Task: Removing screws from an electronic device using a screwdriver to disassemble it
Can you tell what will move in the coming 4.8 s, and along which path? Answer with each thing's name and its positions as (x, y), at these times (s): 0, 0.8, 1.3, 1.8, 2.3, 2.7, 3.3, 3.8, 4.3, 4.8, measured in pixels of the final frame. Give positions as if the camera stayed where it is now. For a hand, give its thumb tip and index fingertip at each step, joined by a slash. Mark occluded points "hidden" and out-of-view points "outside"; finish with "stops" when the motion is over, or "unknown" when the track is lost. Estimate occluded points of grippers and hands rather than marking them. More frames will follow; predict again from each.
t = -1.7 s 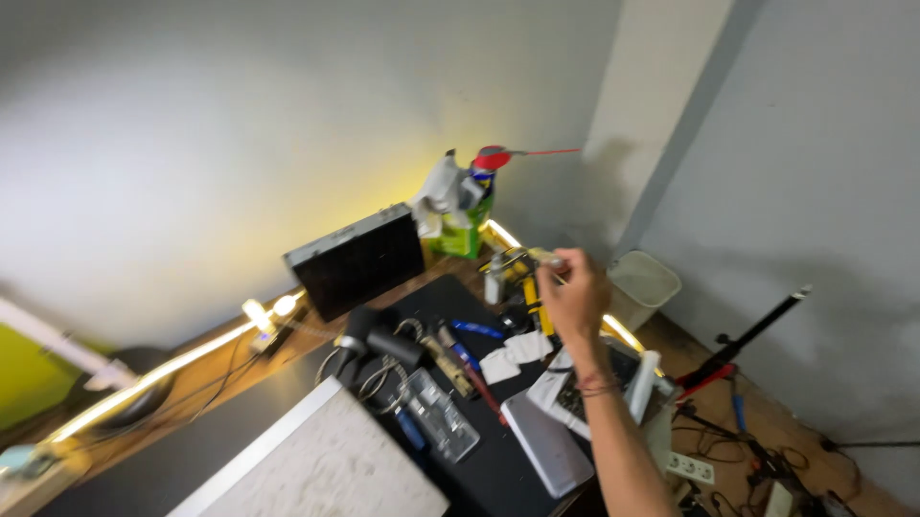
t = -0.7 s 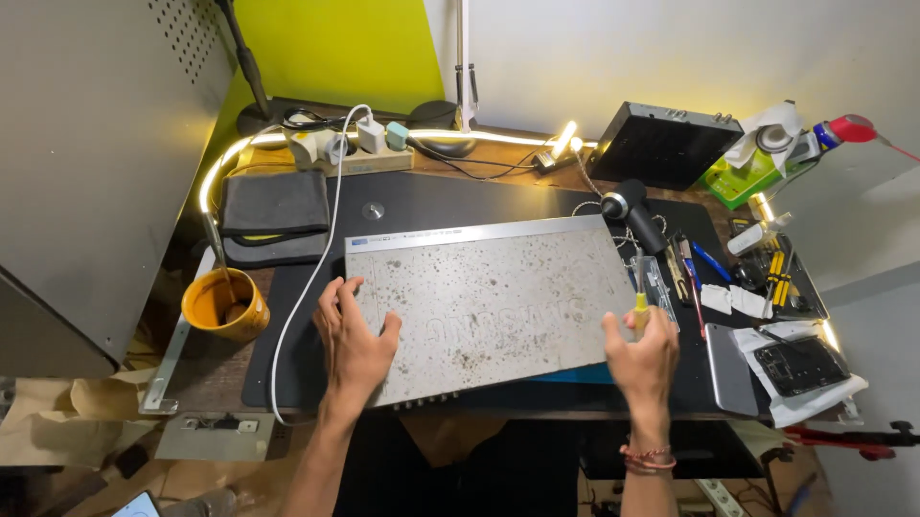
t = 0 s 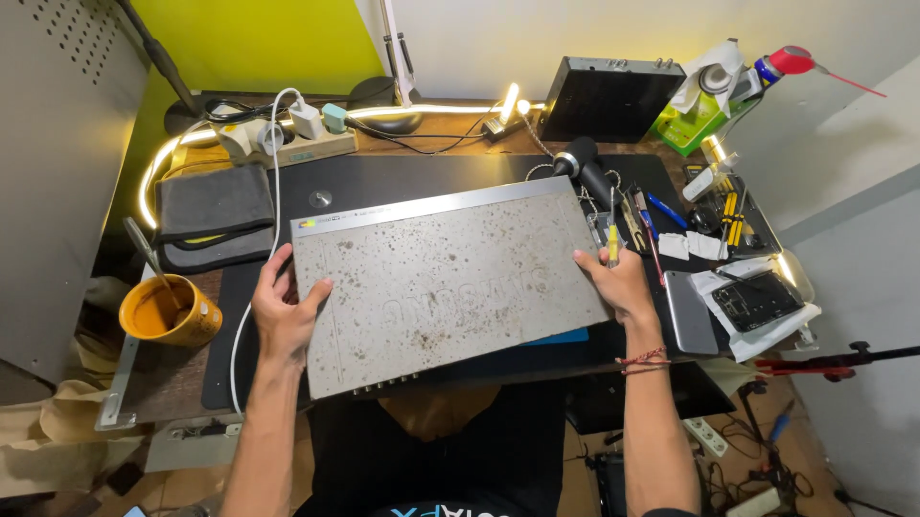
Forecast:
yellow screwdriver with clear handle: (612, 238) (614, 296) (623, 304) (601, 247) (559, 181) (573, 184) (604, 184) stops
silver Samsung DVD player: (448, 284) (458, 326) (459, 331) (459, 333) (456, 319) stops
left hand: (332, 284)/(290, 244) (343, 313)/(305, 276) (352, 311)/(307, 273) (426, 267)/(423, 237) (489, 229)/(487, 233) (492, 223)/(484, 234) stops
right hand: (578, 255)/(600, 265) (590, 308)/(611, 330) (595, 315)/(617, 336) (583, 259)/(607, 282) (566, 185)/(569, 176) (594, 170)/(584, 177) (641, 165)/(617, 173) (630, 164)/(608, 179) (619, 165)/(601, 183) (631, 164)/(609, 178)

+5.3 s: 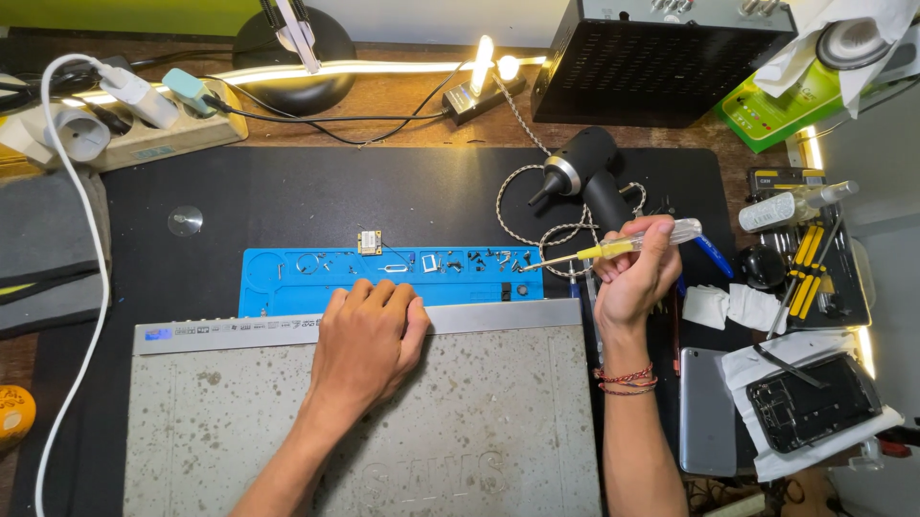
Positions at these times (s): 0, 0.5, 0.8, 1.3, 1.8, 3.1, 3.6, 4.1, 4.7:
yellow screwdriver with clear handle: (609, 250) (594, 248) (549, 280) (548, 282) (542, 275) outside outside outside (556, 510)
left hand: (417, 301)/(407, 315) (415, 299)/(421, 302) (436, 313)/(442, 280) (430, 312)/(439, 314) (431, 314)/(446, 317) outside outside outside outside/(498, 487)
right hand: (669, 223)/(627, 234) (657, 223)/(610, 231) (609, 263)/(572, 262) (615, 277)/(574, 267) (597, 277)/(568, 265) outside outside outside outside/(520, 498)

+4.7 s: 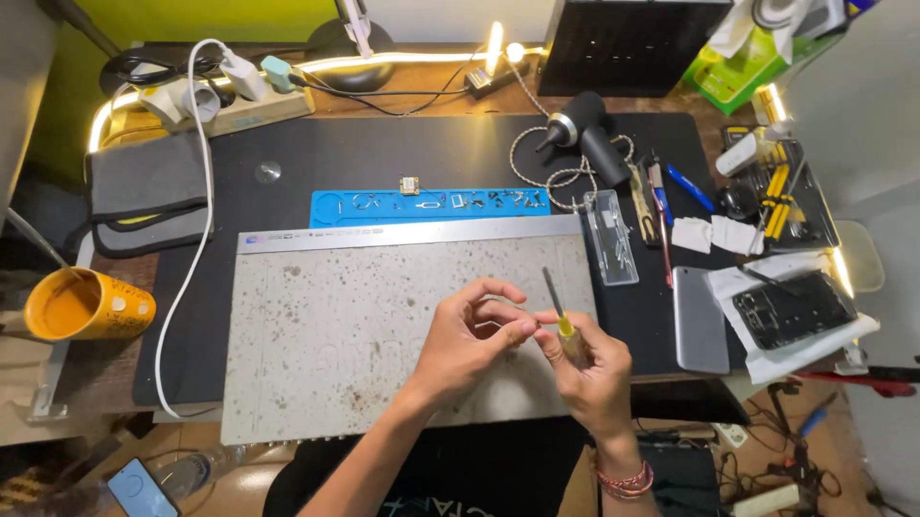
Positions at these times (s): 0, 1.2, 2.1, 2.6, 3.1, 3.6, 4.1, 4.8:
yellow screwdriver with clear handle: (566, 329) (515, 163) (559, 143) (587, 140) (574, 161) (562, 165) (543, 176) (523, 209)
small metal screw: hidden hidden hidden hidden hidden (490, 194) (469, 197) (444, 205)
left hand: (534, 323)/(521, 305) (420, 179)/(429, 163) (393, 172)/(381, 143) (399, 176)/(388, 145) (405, 176)/(393, 145) (458, 191)/(464, 166) (466, 195)/(464, 194) (449, 208)/(439, 201)
right hand: (539, 336)/(539, 326) (509, 181)/(510, 177) (569, 155)/(566, 134) (615, 131)/(610, 138) (590, 136)/(588, 150) (585, 137)/(573, 153) (574, 151)/(561, 165) (531, 220)/(543, 201)

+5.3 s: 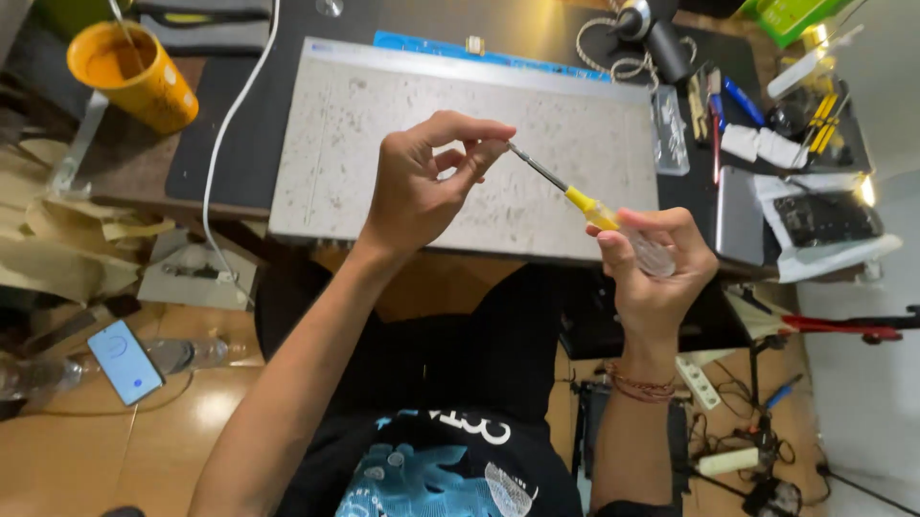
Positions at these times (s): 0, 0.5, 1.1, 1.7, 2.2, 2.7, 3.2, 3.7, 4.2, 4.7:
yellow screwdriver with clear handle: (594, 210) (449, 358) (460, 369) (474, 366) (473, 367) (478, 343) (475, 332) (474, 326) (427, 373) (446, 358)
small metal screw: (510, 144) (398, 313) (432, 301) (459, 293) (464, 297) (482, 270) (480, 253) (469, 252) hidden hidden
left hand: (510, 143)/(512, 129) (399, 309)/(407, 300) (471, 305)/(483, 295) (452, 290)/(462, 287) (460, 293)/(469, 292) (477, 268)/(491, 264) (476, 256)/(483, 257) (475, 276)/(481, 278) (418, 301)/(427, 309) (433, 300)/(441, 301)
right hand: (597, 228)/(621, 213) (450, 377)/(461, 368) (460, 391)/(476, 384) (476, 386)/(489, 378) (478, 388)/(484, 382) (484, 361)/(480, 363) (481, 347)/(479, 342) (488, 338)/(470, 340) (437, 388)/(435, 394) (457, 374)/(448, 368)

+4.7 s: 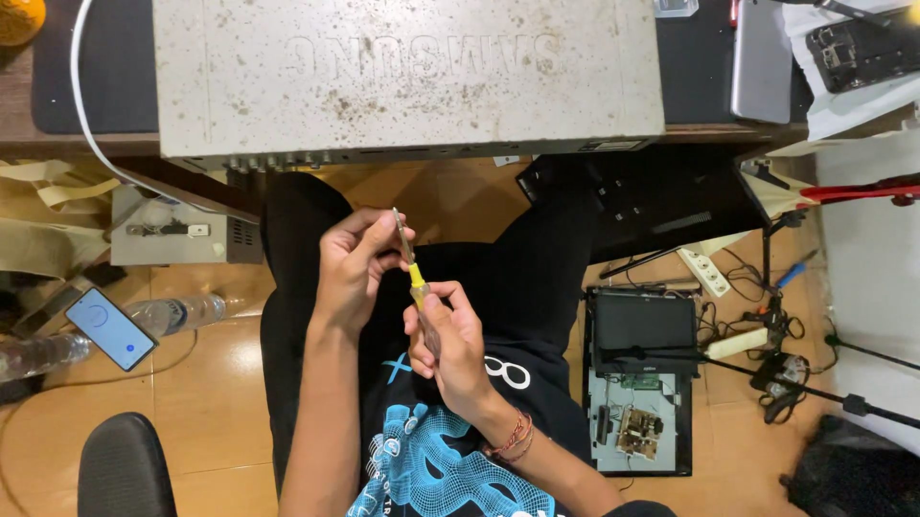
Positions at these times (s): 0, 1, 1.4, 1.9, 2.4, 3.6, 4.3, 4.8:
yellow screwdriver with clear handle: (417, 281) (350, 331) (324, 335) (179, 379) (162, 363) (387, 274) (474, 238) (523, 257)
left hand: (390, 217)/(402, 218) (259, 253)/(267, 257) (278, 270)/(284, 268) (155, 272)/(170, 282) (84, 324)/(98, 312) (291, 295)/(304, 274) (484, 199)/(497, 201) (534, 224)/(532, 226)
right hand: (431, 296)/(422, 291) (366, 342)/(357, 336) (335, 346)/(323, 328) (187, 391)/(172, 374) (169, 374)/(155, 358) (395, 289)/(381, 270) (475, 249)/(478, 245) (525, 271)/(526, 253)

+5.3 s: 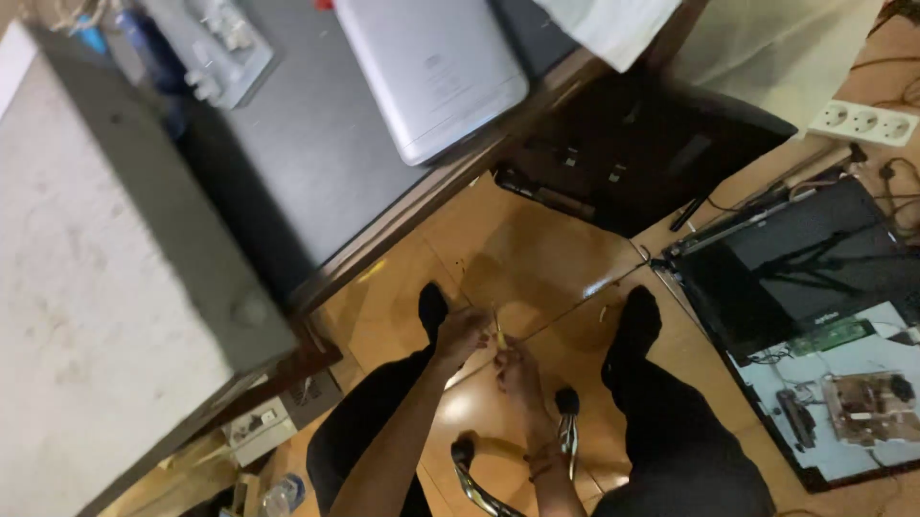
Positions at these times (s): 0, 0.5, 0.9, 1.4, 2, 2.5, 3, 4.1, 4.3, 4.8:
yellow screwdriver with clear handle: (500, 339) (500, 338) (500, 335) (512, 339) (552, 323) (633, 296) outside outside (309, 512) outside
left hand: (486, 324)/(489, 316) (470, 282)/(472, 271) (475, 260)/(473, 247) (476, 254)/(470, 258) (572, 233)/(562, 221) (634, 279)/(607, 249) unknown
right hand: (510, 352)/(499, 336) (495, 345)/(494, 336) (496, 341)/(496, 332) (506, 344)/(508, 334) (543, 328)/(542, 326) (607, 286)/(601, 270) outside outside/(229, 502) (255, 509)/(274, 479) outside

